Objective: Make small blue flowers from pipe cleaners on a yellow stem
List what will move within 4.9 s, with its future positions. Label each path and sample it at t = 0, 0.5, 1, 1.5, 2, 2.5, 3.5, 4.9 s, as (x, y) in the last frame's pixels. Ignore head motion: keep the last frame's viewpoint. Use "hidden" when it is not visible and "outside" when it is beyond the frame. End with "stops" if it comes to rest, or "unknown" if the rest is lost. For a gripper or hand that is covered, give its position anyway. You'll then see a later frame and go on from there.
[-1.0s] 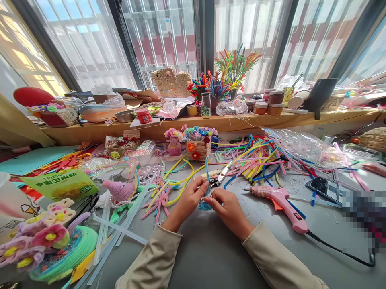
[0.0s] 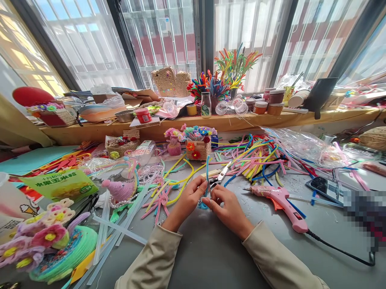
thin dark metal rod: hidden hidden hidden hidden hidden (212, 188) (213, 189) (212, 180)

